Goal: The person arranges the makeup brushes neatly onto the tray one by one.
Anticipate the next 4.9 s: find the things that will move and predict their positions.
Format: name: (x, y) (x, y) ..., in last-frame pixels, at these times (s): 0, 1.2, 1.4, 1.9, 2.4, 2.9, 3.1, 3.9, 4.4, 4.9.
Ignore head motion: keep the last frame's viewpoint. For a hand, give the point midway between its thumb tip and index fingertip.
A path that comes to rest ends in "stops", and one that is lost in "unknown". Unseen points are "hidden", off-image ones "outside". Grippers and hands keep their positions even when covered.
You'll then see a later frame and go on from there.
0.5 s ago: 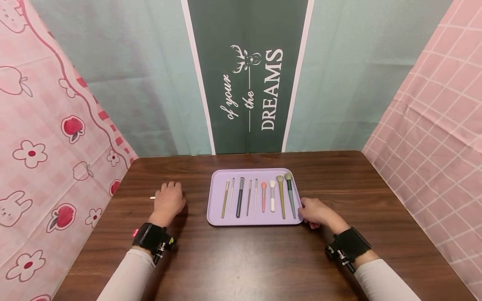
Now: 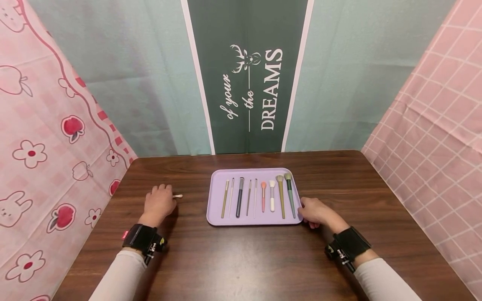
small white makeup brush: (166, 196) (168, 197) (168, 197) (169, 199) (176, 196) (180, 196) (183, 196) (203, 194) (209, 196) hidden
left hand: (174, 198) (172, 201) (172, 201) (173, 201) (178, 197) (183, 197) (187, 196) (207, 192) (213, 192) unknown

